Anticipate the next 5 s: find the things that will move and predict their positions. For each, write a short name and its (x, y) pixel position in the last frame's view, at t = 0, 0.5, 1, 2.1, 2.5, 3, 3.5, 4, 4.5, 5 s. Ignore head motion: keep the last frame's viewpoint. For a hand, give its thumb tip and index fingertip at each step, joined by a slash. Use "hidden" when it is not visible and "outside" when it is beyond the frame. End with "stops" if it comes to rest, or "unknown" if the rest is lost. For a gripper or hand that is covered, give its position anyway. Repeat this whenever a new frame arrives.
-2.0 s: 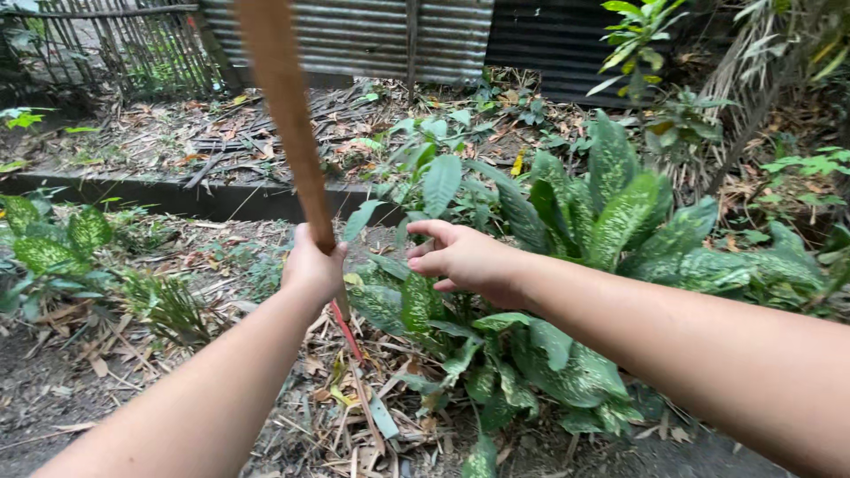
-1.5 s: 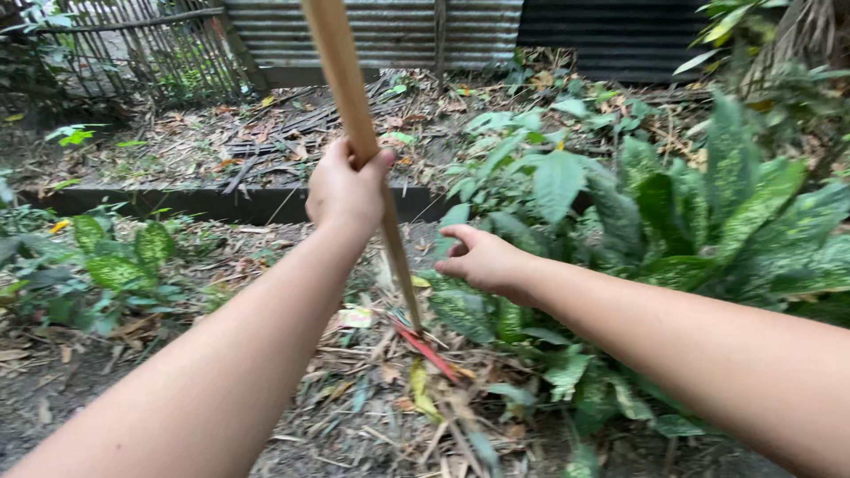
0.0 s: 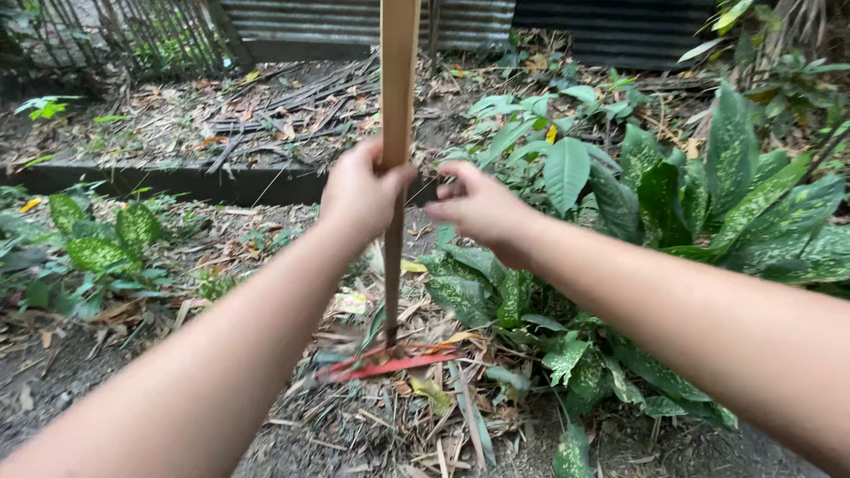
red rake with wooden handle: (396, 179) (445, 178) (430, 184) (507, 164) (520, 162) (556, 145) (577, 123) (582, 111) (573, 103) (598, 108)
dry orange-brown leaf: hidden (527, 309) (473, 236) (305, 228) (313, 224) (312, 205) (316, 196) (368, 320) (361, 394) (361, 394)
long gray-green leaf: hidden hidden hidden (376, 329) (388, 327) (418, 293) (445, 242) (418, 229) (411, 223) (416, 222)
left hand: (413, 171)/(401, 152) (439, 107)/(424, 62) (444, 251)/(436, 217) (398, 230)/(395, 196) (379, 267)/(393, 228) (348, 229)/(353, 203) (342, 218)/(366, 209) (390, 231)/(408, 177) (384, 232)/(389, 227) (387, 244)/(415, 196)
right hand: (425, 211)/(434, 166) (436, 216)/(437, 204) (430, 131)/(426, 100) (478, 178)/(491, 156) (493, 178)/(503, 156) (528, 153)/(535, 136) (552, 126)/(563, 111) (552, 110)/(570, 92) (552, 103)/(567, 86) (577, 100)/(590, 91)

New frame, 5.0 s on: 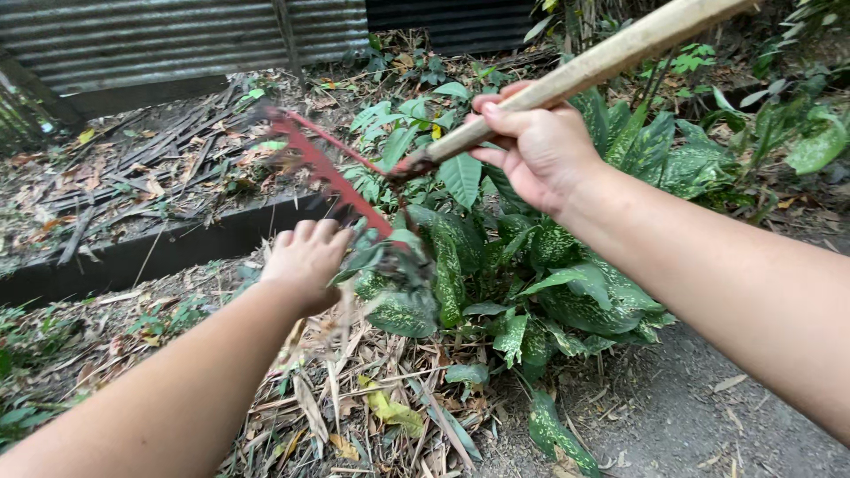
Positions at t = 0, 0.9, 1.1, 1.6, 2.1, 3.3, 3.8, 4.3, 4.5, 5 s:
red rake with wooden handle: (511, 109) (543, 122) (545, 149) (510, 169) (479, 162) (455, 240) (614, 346) (649, 410) (663, 459) outside
long gray-green leaf: (356, 259) (349, 315) (329, 354) hidden hidden hidden hidden hidden hidden hidden
left hand: (332, 292)/(347, 233) (298, 297)/(301, 282) (324, 289)/(331, 235) (421, 221)/(428, 199) (371, 250)/(368, 233) (454, 326)/(447, 295) (627, 364)/(600, 301) (644, 409)/(602, 371) (644, 448)/(595, 395) outside
right hand: (491, 104)/(499, 94) (521, 116)/(529, 109) (519, 132)/(509, 143) (490, 152)/(474, 157) (524, 68)/(509, 99) (411, 205)/(440, 141) (607, 324)/(616, 265) (643, 393)/(639, 325) (649, 400)/(643, 336) outside

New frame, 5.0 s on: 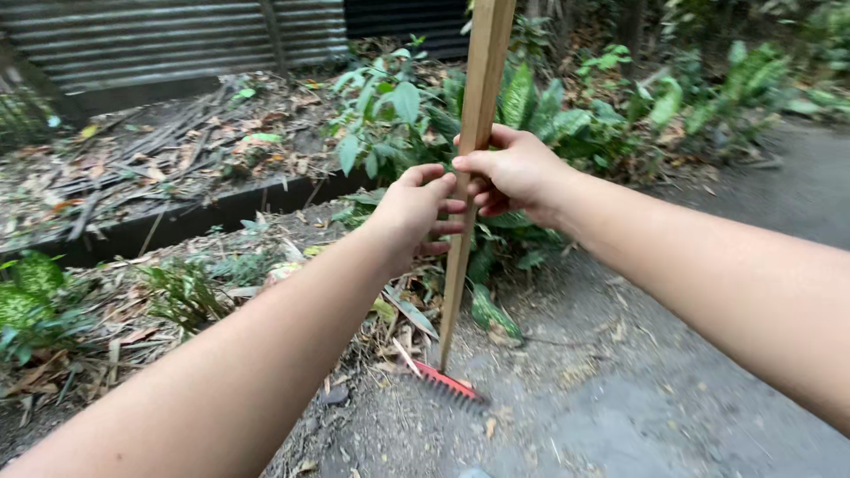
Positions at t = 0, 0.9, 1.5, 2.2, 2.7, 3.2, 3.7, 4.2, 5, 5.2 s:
red rake with wooden handle: (465, 199) (749, 311) (754, 362) (681, 452) (581, 414) (492, 349) (500, 350) (581, 388) (479, 323) (431, 299)
left hand: (451, 179)/(445, 174) (705, 288)/(704, 321) (681, 343)/(694, 356) (692, 390)/(644, 407) (642, 397)/(650, 406) (559, 335)/(566, 341) (577, 333)/(578, 342) (633, 373)/(637, 382) (510, 320)/(516, 328) (466, 299)/(472, 307)
right hand: (457, 162)/(457, 152) (823, 253)/(751, 328) (802, 359)/(763, 376) (808, 459)/outside (676, 458)/(680, 456) (566, 367)/(572, 369) (581, 361)/(583, 369) (653, 428)/(658, 421) (517, 363)/(524, 366) (463, 336)/(468, 333)

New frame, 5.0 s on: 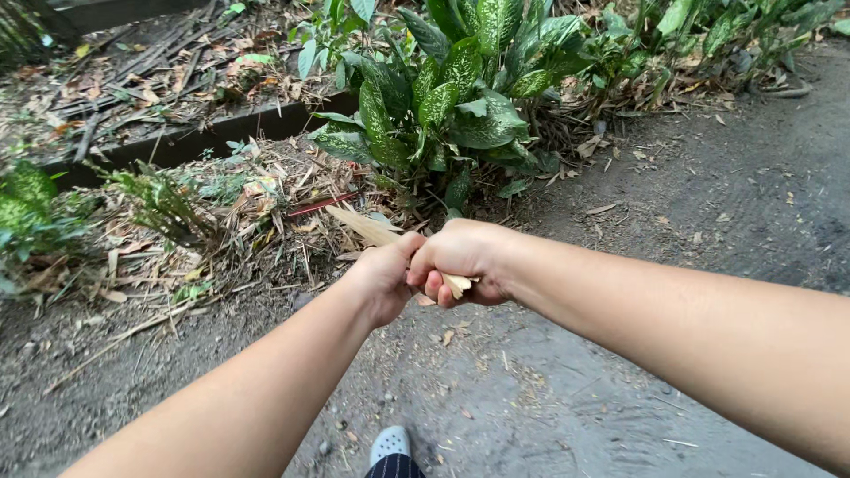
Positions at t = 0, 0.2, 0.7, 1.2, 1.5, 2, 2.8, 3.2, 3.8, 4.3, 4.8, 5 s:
red rake with wooden handle: (382, 236) (343, 215) (302, 184) (308, 176) (322, 183) (369, 265) (337, 291) (332, 288) (365, 241) (308, 201) (328, 191) (327, 185)
left hand: (423, 237)/(431, 245) (384, 217)/(393, 226) (333, 189)/(332, 204) (362, 166)/(361, 178) (387, 157)/(384, 172) (421, 224)/(426, 235) (396, 271)/(397, 282) (392, 263)/(393, 277) (397, 240)/(403, 248) (332, 204)/(340, 219) (301, 188)/(311, 205) (302, 183)/(313, 199)
right hand: (410, 274)/(417, 276) (367, 250)/(372, 247) (314, 217)/(317, 213) (349, 190)/(353, 192) (387, 186)/(394, 188) (435, 263)/(448, 260) (386, 305)/(392, 309) (378, 305)/(388, 306) (381, 273)/(389, 270) (307, 224)/(313, 224) (346, 210)/(351, 213) (340, 197)/(345, 201)

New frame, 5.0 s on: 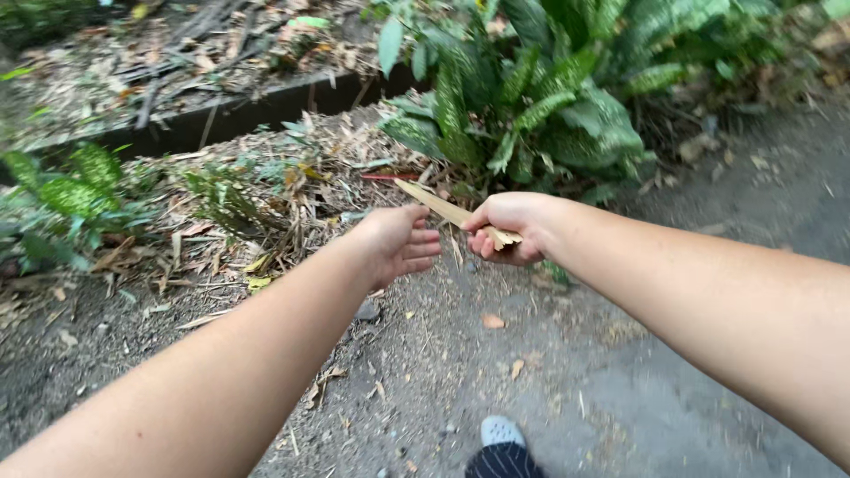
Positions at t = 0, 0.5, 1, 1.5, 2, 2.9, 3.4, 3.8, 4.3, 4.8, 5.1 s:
red rake with wooden handle: (445, 210) (445, 181) (479, 262) (500, 331) (468, 355) (499, 281) (615, 362) (508, 332) (550, 275) (716, 231) (716, 255)
left hand: (421, 211)/(424, 224) (453, 174)/(447, 215) (507, 209)/(513, 227) (521, 266)/(526, 277) (491, 303)/(493, 315) (557, 230)/(558, 252) (625, 296)/(636, 318) (524, 294)/(538, 308) (546, 234)/(563, 255) (662, 188)/(661, 213) (671, 217)/(668, 239)
right hand: (460, 226)/(465, 231) (465, 174)/(466, 176) (537, 269)/(539, 279) (575, 350)/(590, 362) (505, 388)/(517, 390) (614, 347)/(622, 343) (730, 411)/(724, 415) (536, 375)/(546, 374) (697, 297)/(662, 304) outside outside

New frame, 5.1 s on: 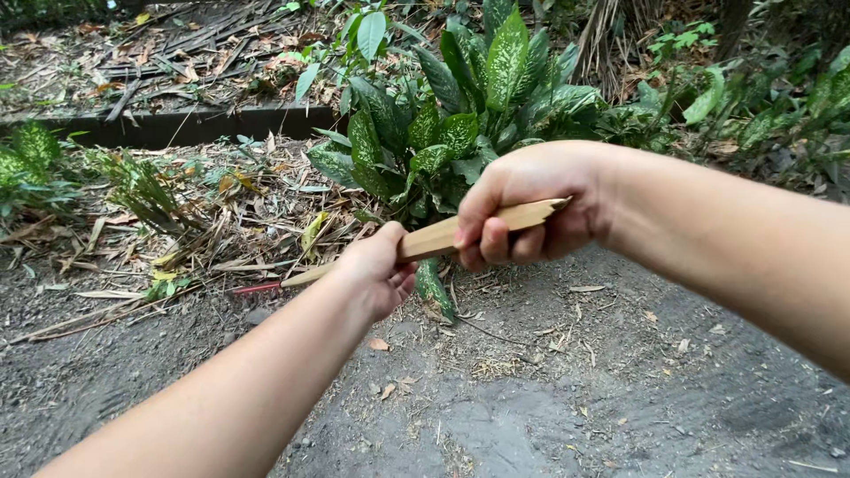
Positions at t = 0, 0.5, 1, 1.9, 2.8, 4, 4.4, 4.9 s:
red rake with wooden handle: (396, 248) (373, 254) (434, 327) outside outside outside (643, 456) (588, 369)
left hand: (402, 226)/(404, 244) (387, 229)/(390, 249) (448, 277)/(447, 294) outside outside (600, 470)/(591, 476) (619, 392)/(608, 399) (575, 330)/(566, 340)
right hand: (466, 230)/(459, 251) (437, 252)/(434, 259) (536, 352)/(542, 368) outside outside outside outside (693, 433)/(701, 445)

